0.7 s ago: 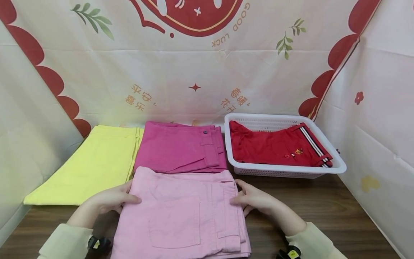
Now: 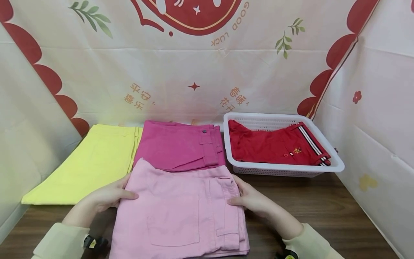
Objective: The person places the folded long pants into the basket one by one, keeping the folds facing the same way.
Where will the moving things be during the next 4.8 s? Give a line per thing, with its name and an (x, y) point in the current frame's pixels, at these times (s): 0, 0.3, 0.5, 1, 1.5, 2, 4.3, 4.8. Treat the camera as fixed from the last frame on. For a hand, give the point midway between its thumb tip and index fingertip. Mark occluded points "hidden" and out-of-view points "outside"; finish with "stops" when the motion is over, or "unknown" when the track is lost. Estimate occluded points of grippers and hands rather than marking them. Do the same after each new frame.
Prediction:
light pink folded pants: (180, 210) (181, 208) (182, 205) (190, 191) (205, 179) (223, 169) (282, 138) (282, 138)
left hand: (146, 182) (145, 177) (145, 173) (152, 158) (163, 150) (179, 139) (247, 126) (247, 128)
right hand: (232, 187) (234, 184) (237, 181) (249, 170) (262, 159) (278, 147) (317, 118) (316, 125)

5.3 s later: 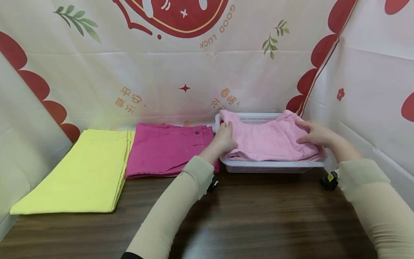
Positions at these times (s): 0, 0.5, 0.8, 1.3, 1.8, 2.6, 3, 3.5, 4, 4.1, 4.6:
left hand: (239, 132) (238, 137) (239, 138) (248, 148) (249, 154) (250, 154) (249, 151) (253, 154) (251, 154) (251, 150) (236, 131)
right hand: (301, 131) (302, 131) (300, 133) (300, 148) (300, 152) (297, 149) (298, 149) (276, 153) (268, 158) (269, 162) (269, 162)

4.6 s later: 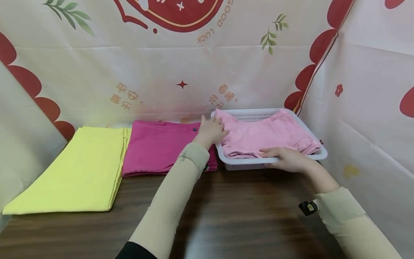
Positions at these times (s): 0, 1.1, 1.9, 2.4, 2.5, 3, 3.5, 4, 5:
left hand: (234, 128) (235, 128) (239, 130) (240, 132) (240, 131) (239, 130) (240, 133) (242, 139) (258, 164)

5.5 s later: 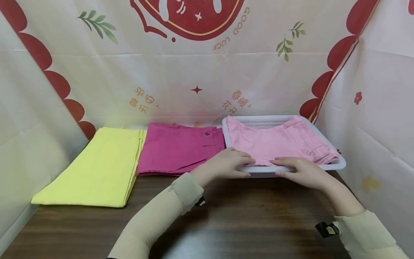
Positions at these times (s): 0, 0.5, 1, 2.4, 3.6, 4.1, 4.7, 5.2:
light pink folded pants: (281, 143) (270, 148) stops
left hand: (259, 170) (241, 160) (206, 149) (149, 146) (149, 150) (153, 158) (153, 159) (155, 154)
right hand: (280, 167) (279, 164) (273, 154) (216, 148) unknown

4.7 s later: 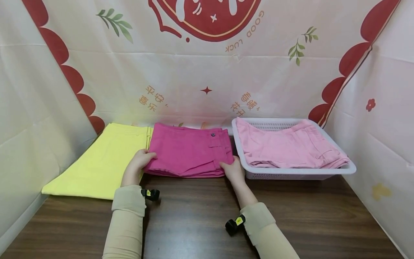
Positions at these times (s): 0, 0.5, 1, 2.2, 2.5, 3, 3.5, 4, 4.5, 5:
magenta folded pants: (190, 150) (189, 151) (187, 150) (188, 142) (195, 139) (210, 136) (229, 135) (250, 133) (269, 133) (288, 134)
left hand: (161, 157) (163, 152) (162, 147) (159, 136) (164, 134) (178, 132) (195, 130) (214, 129) (233, 129) (250, 129)
right hand: (233, 159) (230, 157) (228, 155) (232, 145) (240, 142) (257, 138) (275, 137) (296, 136) (318, 132) (338, 133)

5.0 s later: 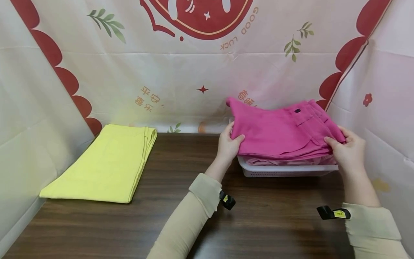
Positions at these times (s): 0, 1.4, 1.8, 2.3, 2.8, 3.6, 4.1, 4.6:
left hand: (247, 128) (260, 137) (255, 144) (265, 145) (266, 148) (265, 147) (256, 133) (254, 132)
right hand: (335, 129) (346, 136) (346, 141) (338, 141) (331, 145) stops

